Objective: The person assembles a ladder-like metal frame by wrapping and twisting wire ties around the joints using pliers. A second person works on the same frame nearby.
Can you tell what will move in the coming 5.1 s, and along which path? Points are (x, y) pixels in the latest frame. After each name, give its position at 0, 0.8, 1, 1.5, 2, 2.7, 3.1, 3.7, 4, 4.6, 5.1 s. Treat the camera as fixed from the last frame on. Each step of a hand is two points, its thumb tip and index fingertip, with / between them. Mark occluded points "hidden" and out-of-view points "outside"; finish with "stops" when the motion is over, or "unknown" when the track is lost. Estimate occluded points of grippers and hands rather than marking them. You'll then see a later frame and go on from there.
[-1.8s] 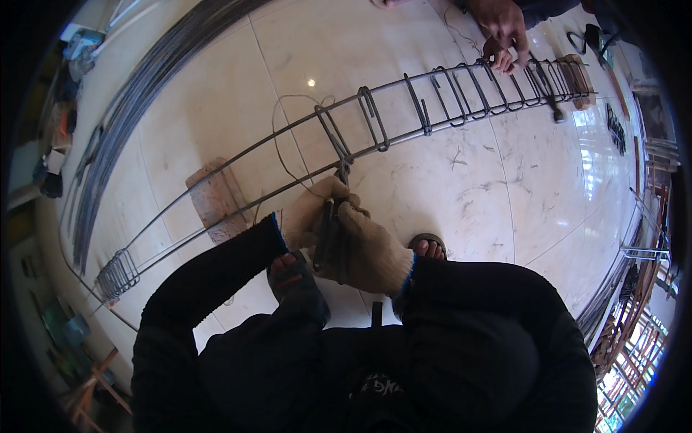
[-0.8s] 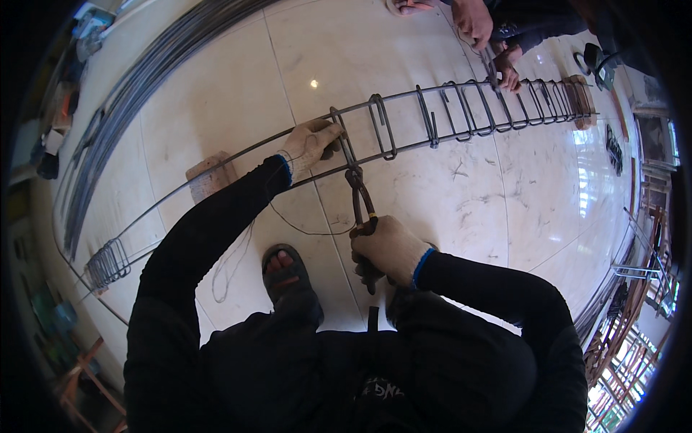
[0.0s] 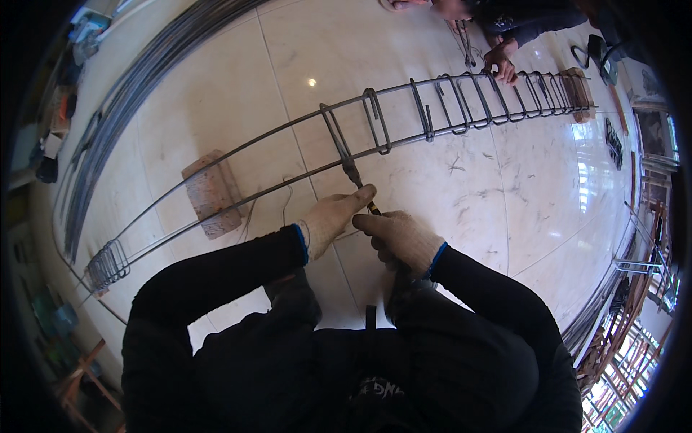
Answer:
black long-handled pincer pliers: (369, 204) (371, 208) (368, 206) (354, 219) (362, 213) (361, 227) (363, 232) (354, 217) (369, 222) (361, 241) (404, 219)
thin tie wire piece: (290, 197) (383, 205) (385, 213) (416, 210) (367, 231) (308, 255) (328, 266) (376, 247) (381, 245) (368, 234) (377, 215)
left hand: (366, 186)/(359, 202) (368, 190)/(376, 197) (374, 181)/(375, 195) (364, 183)/(370, 196) (365, 188)/(366, 202) (357, 197)/(369, 204) (357, 219)/(368, 226) (359, 221)/(357, 226) (373, 213)/(379, 206) (380, 222)/(375, 217) (402, 208)/(407, 213)
right hand: (361, 225)/(368, 241) (367, 240)/(368, 236) (358, 230)/(356, 237) (341, 233)/(336, 244) (347, 243)/(353, 253) (354, 240)/(353, 254) (375, 246)/(372, 252) (391, 261)/(393, 268) (396, 248)/(384, 254) (400, 251)/(378, 253) (393, 238)/(373, 227)

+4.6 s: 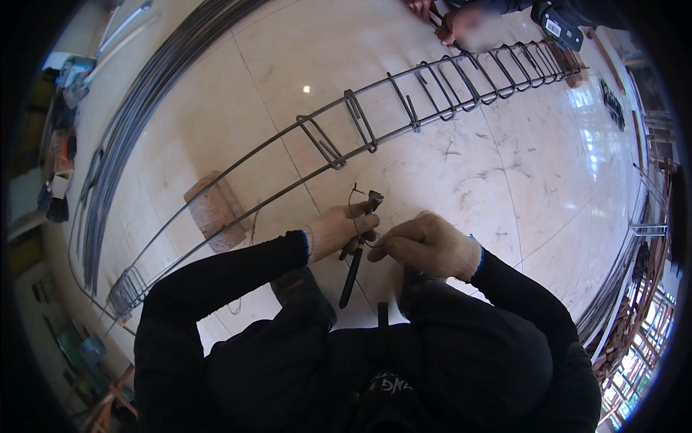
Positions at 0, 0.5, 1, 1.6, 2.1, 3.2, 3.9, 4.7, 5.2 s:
black long-handled pincer pliers: (361, 240) (402, 212) (410, 208) stops
thin tie wire piece: (360, 233) (369, 213) (349, 232) (357, 229) (363, 230) (345, 232) (340, 217) (350, 211) (354, 207)
left hand: (377, 219)/(374, 214) (398, 202)/(407, 206) (329, 193)/(297, 161) (337, 163)/(328, 118) (336, 164)/(325, 112) (314, 137)/(296, 106) (295, 151)/(315, 159) (342, 204)/(348, 218) (347, 203)/(349, 218)
right hand: (393, 246)/(373, 251) (387, 234)/(368, 225) (367, 239)/(351, 246) (367, 239)/(358, 244) (374, 241)/(364, 244) (357, 241)/(346, 246) (348, 229)/(342, 258) (356, 214)/(356, 214) (364, 208)/(364, 204)

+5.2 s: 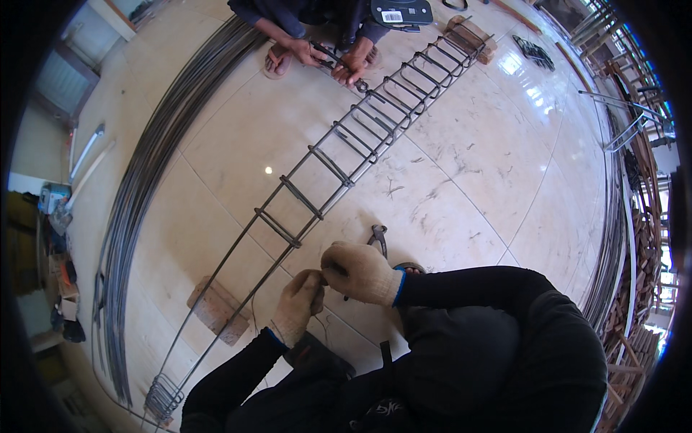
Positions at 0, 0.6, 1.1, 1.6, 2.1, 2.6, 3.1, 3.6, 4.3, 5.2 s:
thin tie wire piece: (321, 273) (325, 284) (325, 278) (321, 317) (312, 309) (314, 292) (326, 311) (323, 293) (325, 292) (317, 291)
left hand: (315, 272)/(322, 283) (313, 282)/(312, 295) (320, 274)/(325, 274) (318, 278)/(329, 283) (310, 270)/(320, 272) (311, 278)/(322, 282) (323, 301)/(325, 317) (315, 275)/(325, 277) (324, 280)/(331, 281) (315, 272)/(321, 272)
right hand: (329, 271)/(329, 267) (333, 282)/(327, 273) (332, 278)/(333, 272) (391, 165)/(396, 151) (332, 230)/(326, 222) (328, 284)/(321, 281) (322, 291)/(313, 290) (322, 261)/(316, 252) (325, 269)/(326, 269) (319, 272)/(322, 269)

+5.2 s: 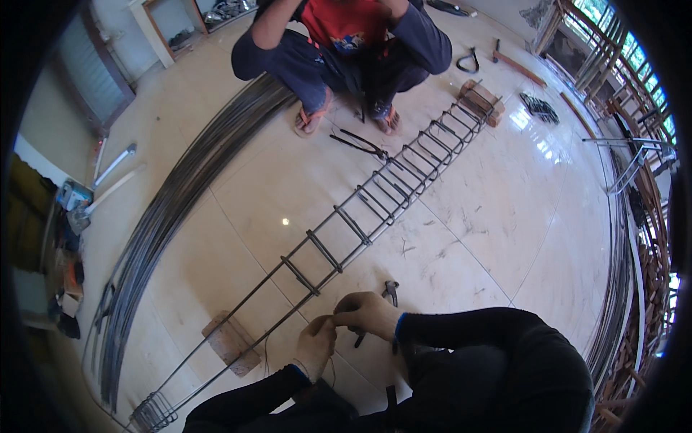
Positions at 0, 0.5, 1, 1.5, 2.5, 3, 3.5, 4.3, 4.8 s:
thin tie wire piece: (331, 336) (335, 333) (343, 344) (348, 340) (323, 375) (338, 336) (340, 344) hidden hidden
left hand: (330, 319)/(335, 319) (331, 319)/(341, 323) (340, 340)/(340, 354) (349, 339)/(346, 348) (326, 379)/(330, 381) (313, 326)/(320, 321) (282, 372)/(258, 358) (327, 283)/(300, 244) (305, 308)/(284, 281)
right hand: (335, 318)/(337, 316) (339, 314)/(338, 312) (347, 336)/(342, 332) (349, 325)/(343, 322) (326, 370)/(321, 368) (346, 351)/(350, 355) (346, 343)/(350, 344) (383, 362)/(382, 359) (337, 340)/(330, 348)

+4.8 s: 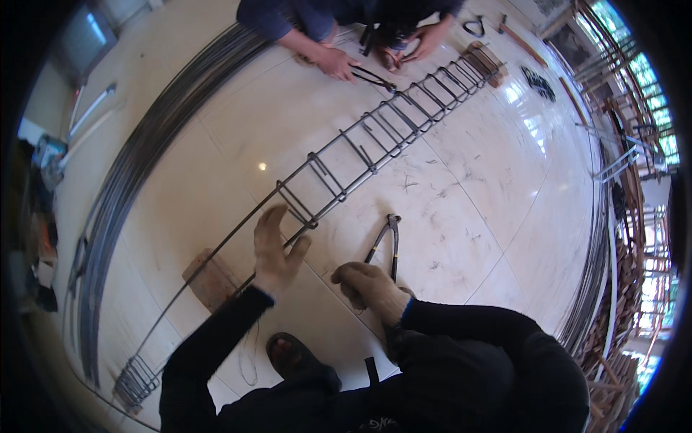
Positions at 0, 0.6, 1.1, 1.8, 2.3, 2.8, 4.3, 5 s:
black long-handled pincer pliers: (385, 242) (385, 242) (385, 242) (385, 242) (385, 242) (385, 242) (352, 313) (377, 270)
thin tie wire piece: hidden (291, 287) (295, 290) (287, 302) (308, 320) (302, 314) (314, 314) (299, 284)
left hand: (304, 240)/(282, 208) (252, 252)/(261, 256) (253, 250)/(265, 254) (243, 251)/(257, 257) (270, 270)/(283, 284) (270, 263)/(285, 274) (358, 329)/(349, 330) (301, 294)/(294, 288)
right hand: (343, 274)/(334, 284) (308, 296)/(303, 305) (315, 303)/(308, 310) (317, 321)/(309, 317) (324, 309)/(327, 304) (321, 312)/(324, 321) (336, 310)/(337, 304) (362, 271)/(370, 257)

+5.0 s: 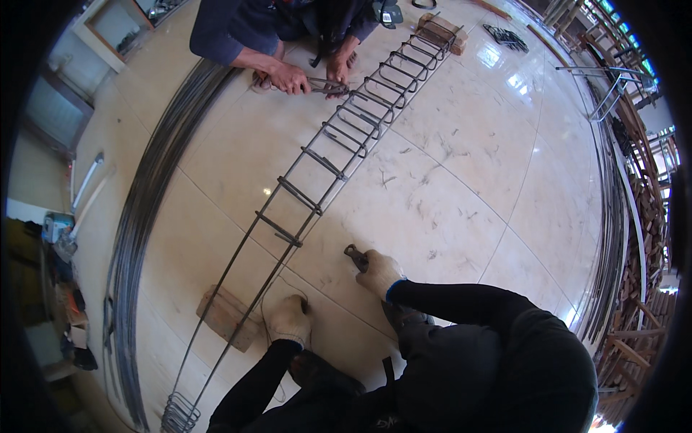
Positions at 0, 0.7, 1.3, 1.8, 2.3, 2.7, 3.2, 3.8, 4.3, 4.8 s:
black long-handled pincer pliers: (373, 273) (366, 286) (340, 287) (338, 298) (355, 301) (352, 298) (337, 284) (351, 281) (345, 289) (329, 303)
thin tie wire piece: (305, 300) (313, 321) (311, 326) (307, 316) (317, 317) (311, 313) (318, 321) (322, 314) (349, 326) (342, 342)
left hand: (309, 309)/(302, 304) (317, 333)/(309, 330) (320, 339)/(319, 332) (314, 325)/(322, 328) (319, 325)/(321, 325) (313, 324)/(316, 322) (320, 330)/(322, 328) (325, 326)/(331, 325) (345, 334)/(354, 331) (321, 345)/(316, 340)
right hand: (361, 276)/(368, 260) (360, 285)/(355, 280) (348, 294)/(333, 282) (343, 310)/(330, 298) (353, 314)/(345, 303) (352, 309)/(342, 298) (350, 296)/(334, 283) (362, 290)/(354, 283) (358, 300)/(352, 285) (320, 315)/(322, 319)

